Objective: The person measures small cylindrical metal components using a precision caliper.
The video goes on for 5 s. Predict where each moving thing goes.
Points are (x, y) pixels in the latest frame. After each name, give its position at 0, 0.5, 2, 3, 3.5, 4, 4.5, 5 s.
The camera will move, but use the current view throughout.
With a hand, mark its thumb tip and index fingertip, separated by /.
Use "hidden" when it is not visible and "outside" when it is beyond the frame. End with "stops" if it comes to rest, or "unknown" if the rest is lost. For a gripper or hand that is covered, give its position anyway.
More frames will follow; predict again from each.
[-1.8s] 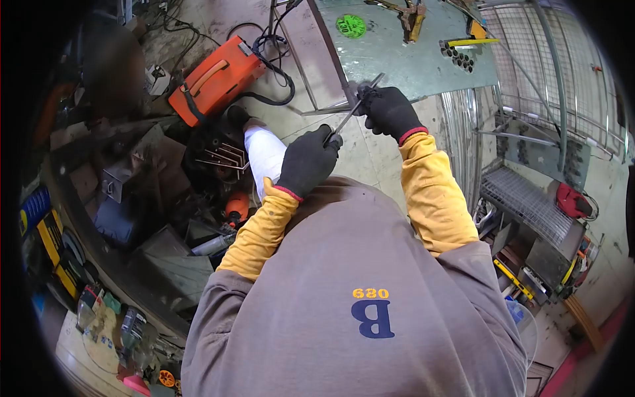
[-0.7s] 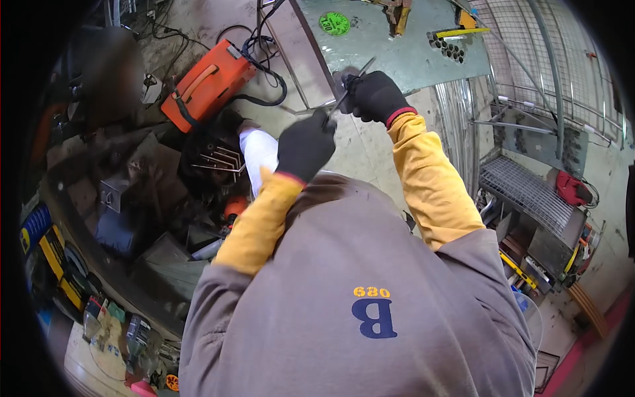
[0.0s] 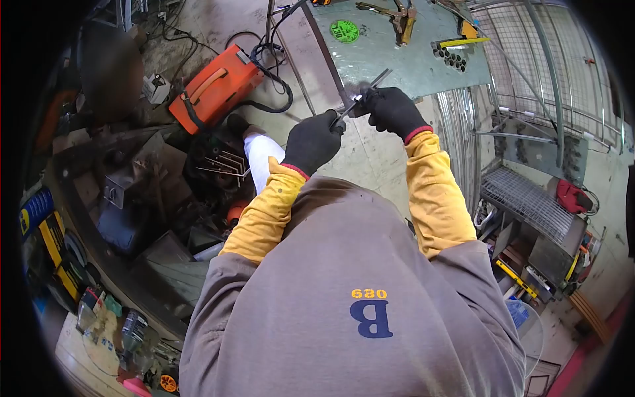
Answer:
slim metal hand file: (357, 101) (349, 105) (361, 85) (345, 104) (347, 99) (357, 88) stops
left hand: (341, 123)/(334, 123) (336, 132)/(327, 135) (347, 112)/(340, 111) (330, 133)/(324, 136) (330, 128)/(322, 130) (337, 117)/(330, 117) (343, 109)/(336, 108) (338, 112)/(333, 109)
right hand: (360, 92)/(362, 113) (355, 92)/(361, 109) (355, 93)/(363, 108) (354, 96)/(361, 112) (352, 88)/(359, 109) (352, 83)/(359, 104) (350, 86)/(361, 108) (347, 88)/(362, 105)

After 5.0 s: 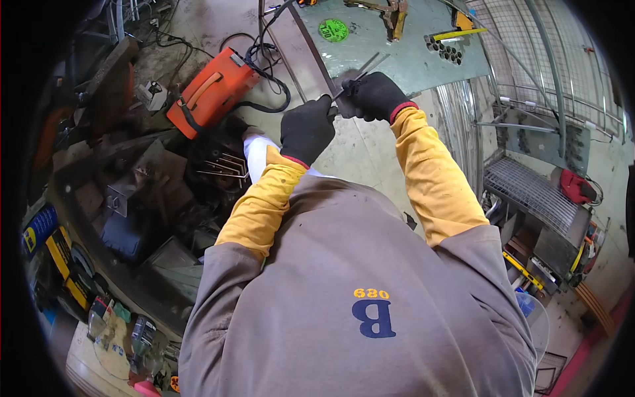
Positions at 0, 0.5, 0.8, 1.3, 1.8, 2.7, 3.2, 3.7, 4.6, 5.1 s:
slim metal hand file: (350, 83) (351, 100) (352, 98) (354, 88) (352, 85) (354, 84) (355, 84) (356, 94) (342, 110) (344, 102)
short metal tube piece: (349, 86) (350, 99) (352, 101) (348, 95) (348, 93) (347, 90) (350, 92) (351, 98) (349, 92) (350, 87)
left hand: (332, 113)/(327, 110) (335, 122)/(326, 122) (337, 122)/(328, 123) (336, 118)/(330, 118) (338, 115)/(329, 116) (338, 111)/(331, 111) (336, 109)/(332, 105) (341, 118)/(332, 119) (331, 138)/(325, 141) (331, 129)/(324, 131)
right hand: (340, 88)/(356, 105) (354, 96)/(355, 113) (349, 98)/(353, 112) (345, 93)/(351, 115) (343, 93)/(350, 114) (343, 88)/(351, 112) (353, 88)/(354, 106) (349, 100)/(351, 116) (346, 91)/(351, 113) (346, 84)/(354, 111)

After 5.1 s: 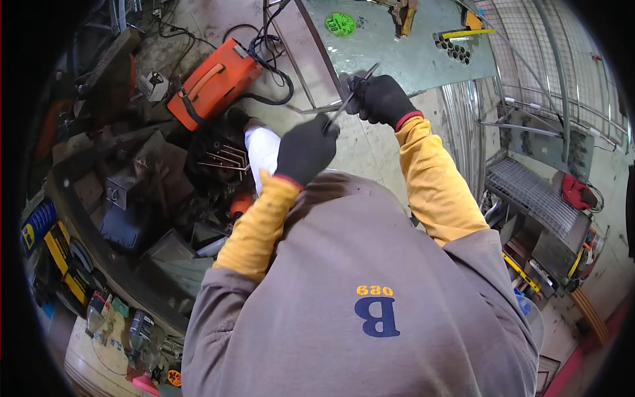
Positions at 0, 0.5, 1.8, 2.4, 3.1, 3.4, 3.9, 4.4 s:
slim metal hand file: (349, 98) (358, 83) (357, 90) (351, 100) (347, 111) (353, 91) (355, 83) (349, 95)
left hand: (335, 126)/(328, 128) (338, 114)/(330, 114) (338, 118)/(330, 118) (337, 126)/(329, 128) (334, 141)/(326, 143) (336, 122)/(326, 121) (343, 114)/(332, 115) (338, 125)/(328, 127)
right hand: (352, 80)/(359, 107) (351, 83)/(360, 104) (353, 99)/(358, 104) (347, 85)/(363, 106) (353, 102)/(357, 114) (348, 86)/(357, 109) (348, 83)/(358, 108) (349, 80)/(358, 108)

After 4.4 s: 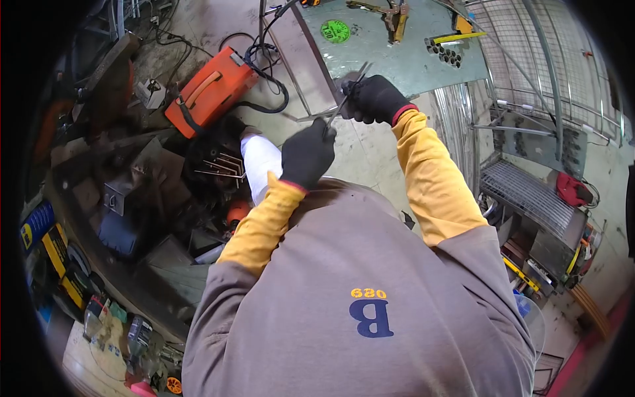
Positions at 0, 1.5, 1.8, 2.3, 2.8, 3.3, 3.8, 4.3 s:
slim metal hand file: (344, 100) (356, 90) (344, 112) (352, 110) (355, 148) (328, 134) (316, 134) (304, 109)
short metal tube piece: (349, 87) (350, 98) (349, 96) (356, 106) (403, 121) (424, 128) (417, 119) (387, 93)
left hand: (334, 129)/(324, 131) (340, 121)/(332, 121) (336, 141)/(330, 143) (345, 127)/(335, 124) (333, 171)/(323, 166) (309, 180)/(314, 172) (299, 178)/(299, 179) (283, 153)/(281, 158)
right hand: (344, 85)/(353, 112) (343, 94)/(351, 118) (344, 92)/(351, 117) (359, 97)/(352, 115) (412, 121)/(395, 121) (436, 128)/(424, 119) (429, 123)/(419, 120) (407, 111)/(394, 93)

